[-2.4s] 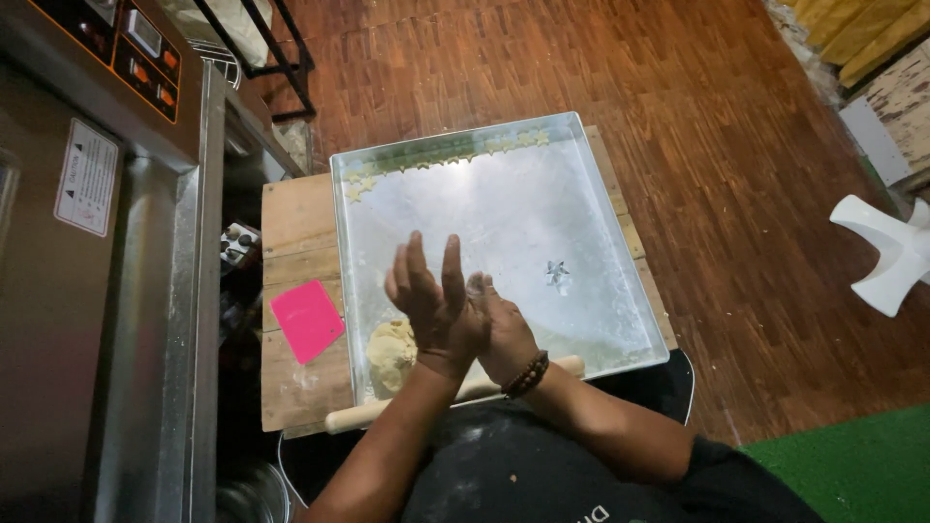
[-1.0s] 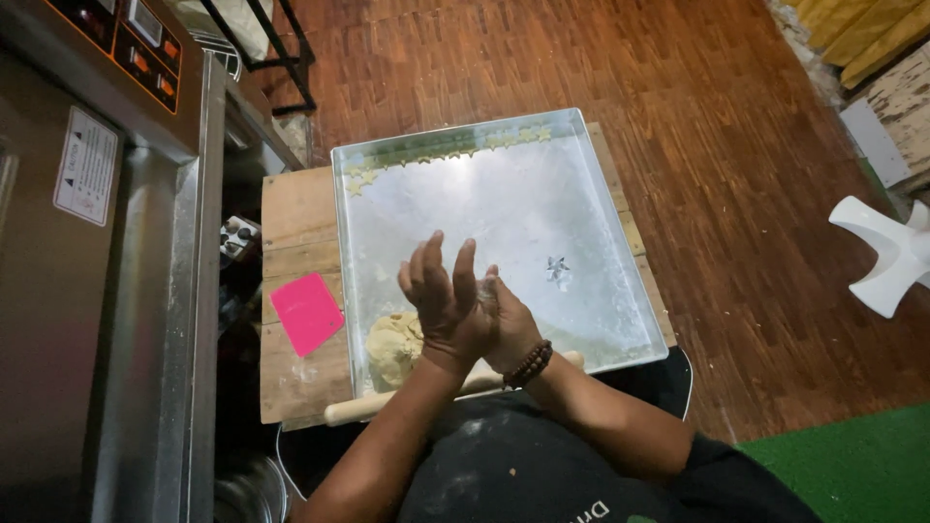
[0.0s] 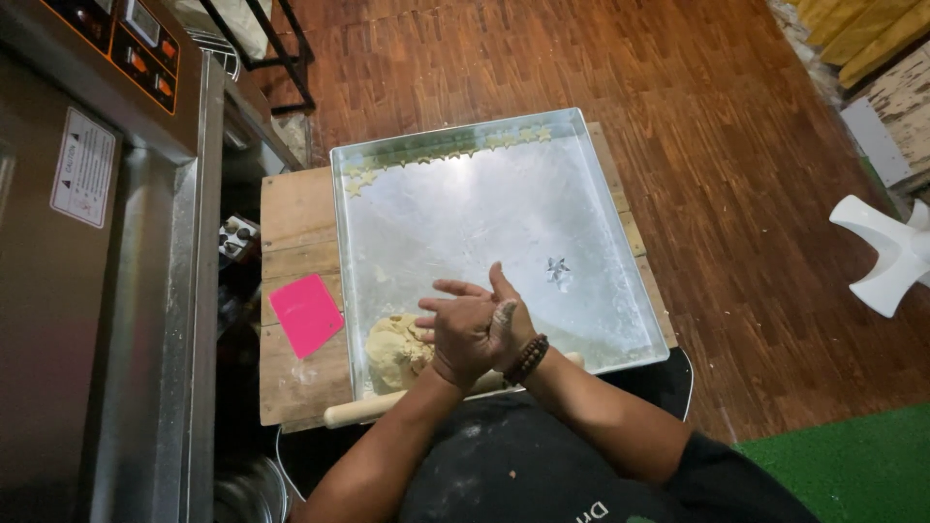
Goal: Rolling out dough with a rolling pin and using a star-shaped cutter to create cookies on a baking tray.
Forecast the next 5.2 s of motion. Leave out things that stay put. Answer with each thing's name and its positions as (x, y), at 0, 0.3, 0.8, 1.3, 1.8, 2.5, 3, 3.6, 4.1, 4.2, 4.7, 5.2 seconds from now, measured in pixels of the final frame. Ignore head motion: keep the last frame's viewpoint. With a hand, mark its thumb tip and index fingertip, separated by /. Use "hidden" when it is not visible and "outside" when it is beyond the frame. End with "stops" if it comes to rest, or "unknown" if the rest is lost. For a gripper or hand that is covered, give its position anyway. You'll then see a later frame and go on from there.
left hand: (507, 305)/(497, 322) (493, 280)/(474, 250) (474, 279)/(463, 250) (505, 302)/(486, 307) (499, 287)/(493, 268) (494, 296)/(485, 272) (495, 295)/(480, 316) (483, 280)/(457, 248) (512, 314)/(500, 298) (512, 306)/(492, 302) (494, 304)/(473, 331) (499, 268)/(458, 261)
right hand: (496, 261)/(433, 285) (498, 263)/(450, 272) (465, 293)/(463, 298) (510, 270)/(465, 275) (505, 257)/(453, 255) (484, 283)/(490, 269) (499, 274)/(455, 300) (481, 281)/(457, 287) (503, 274)/(467, 287) (511, 265)/(459, 271) (575, 246)/(561, 252) (501, 254)/(466, 272)

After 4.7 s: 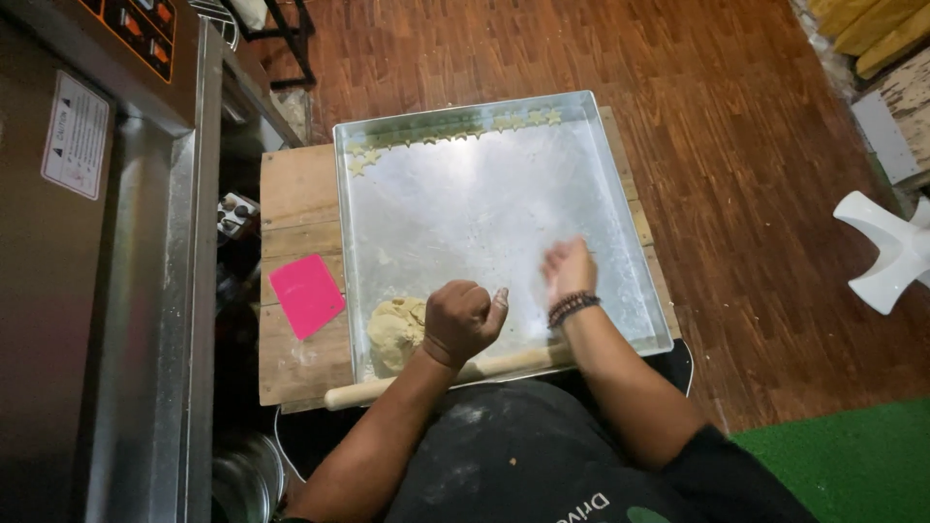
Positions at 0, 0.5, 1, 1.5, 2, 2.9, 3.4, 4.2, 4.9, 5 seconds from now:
wooden rolling pin: (458, 372) (458, 372) (458, 372) (458, 372) (458, 372) (458, 372) (458, 366) (465, 370) (486, 290) (504, 283)
small piece of dough: hidden hidden hidden (506, 308) (522, 296) (546, 279) (533, 281) (512, 284) (518, 277) (518, 277)
left hand: (500, 293)/(477, 320) (505, 256)/(464, 249) (495, 267)/(482, 234) (523, 287)/(502, 290) (517, 275)/(501, 266) (451, 328)/(447, 312) (456, 380)/(457, 369) (469, 381)/(469, 372) (485, 310)/(498, 291) (500, 302)/(512, 283)
right hand: (580, 236)/(565, 241) (509, 243)/(473, 260) (501, 260)/(484, 292) (524, 249)/(468, 252) (523, 247)/(471, 243) (553, 237)/(534, 262) (488, 258)/(509, 278) (526, 285)/(513, 252) (553, 262)/(561, 260) (555, 264)/(565, 268)

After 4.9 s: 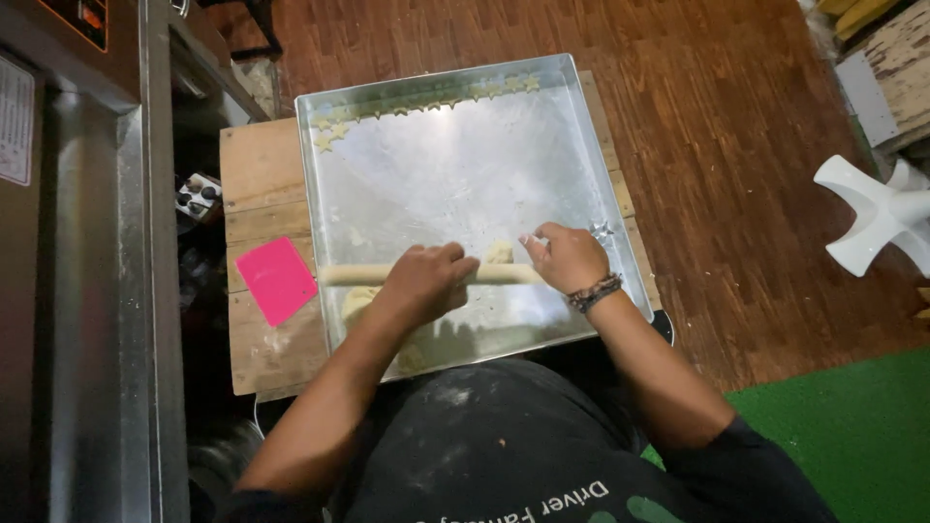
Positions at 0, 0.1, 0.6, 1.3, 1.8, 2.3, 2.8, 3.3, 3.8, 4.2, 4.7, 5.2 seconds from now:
wooden rolling pin: (450, 273) (470, 266) (486, 269) (484, 253) (484, 240) (484, 230) (481, 215) (479, 223) (480, 239) (473, 256) stops
left hand: (459, 291)/(471, 271) (474, 282)/(485, 262) (474, 255)/(463, 251) (468, 224)/(453, 205) (464, 206)/(448, 193) (455, 191)/(442, 182) (451, 173)/(437, 161) (458, 189)/(442, 176) (461, 217)/(445, 199) (453, 239)/(435, 218) (437, 232)/(424, 207) (450, 236)/(438, 211)
right hand: (527, 239)/(536, 237) (529, 241)/(540, 244) (524, 245)/(539, 253) (516, 223)/(534, 200) (519, 203)/(538, 187) (520, 187)/(539, 181) (520, 167)/(538, 170) (523, 189)/(540, 178) (519, 217)/(540, 194) (511, 241)/(526, 221) (504, 225)/(517, 199) (505, 243)/(519, 219)

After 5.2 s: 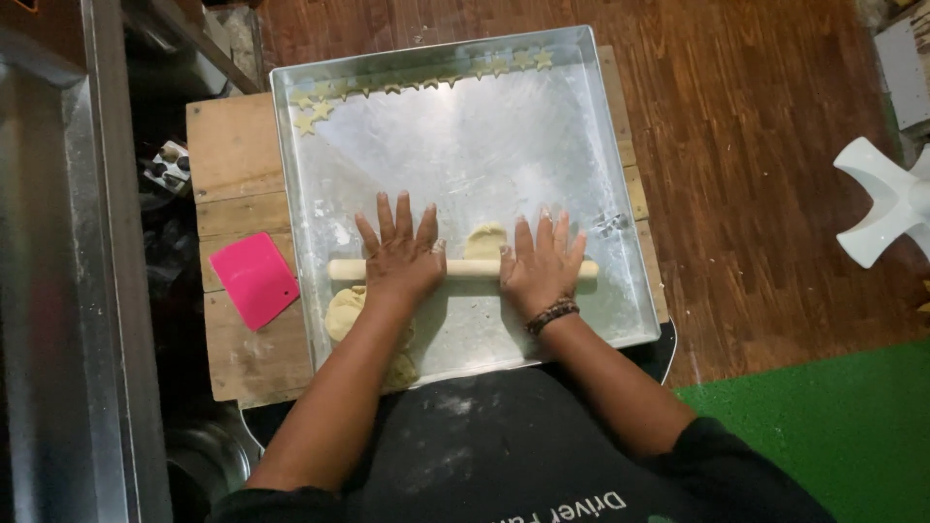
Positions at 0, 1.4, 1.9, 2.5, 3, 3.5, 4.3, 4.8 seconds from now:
wooden rolling pin: (464, 269) (457, 253) (458, 240) (457, 234) (457, 222) (453, 209) (454, 220) (453, 243)
small piece of dough: (487, 245) (487, 245) (487, 245) (487, 245) (482, 231) (479, 215) (481, 220) (481, 234)
left hand: (444, 239)/(431, 208) (460, 222)/(440, 188) (461, 198)/(438, 167) (457, 181)/(436, 155) (455, 160)/(432, 138) (453, 146)/(434, 123) (450, 164)/(430, 145) (459, 202)/(441, 179)
right hand: (504, 246)/(521, 218) (486, 196)/(509, 168) (493, 189)/(511, 157) (495, 168)/(510, 146) (492, 149)/(510, 131) (489, 130)/(506, 117) (501, 151)/(514, 135) (509, 199)/(519, 173)

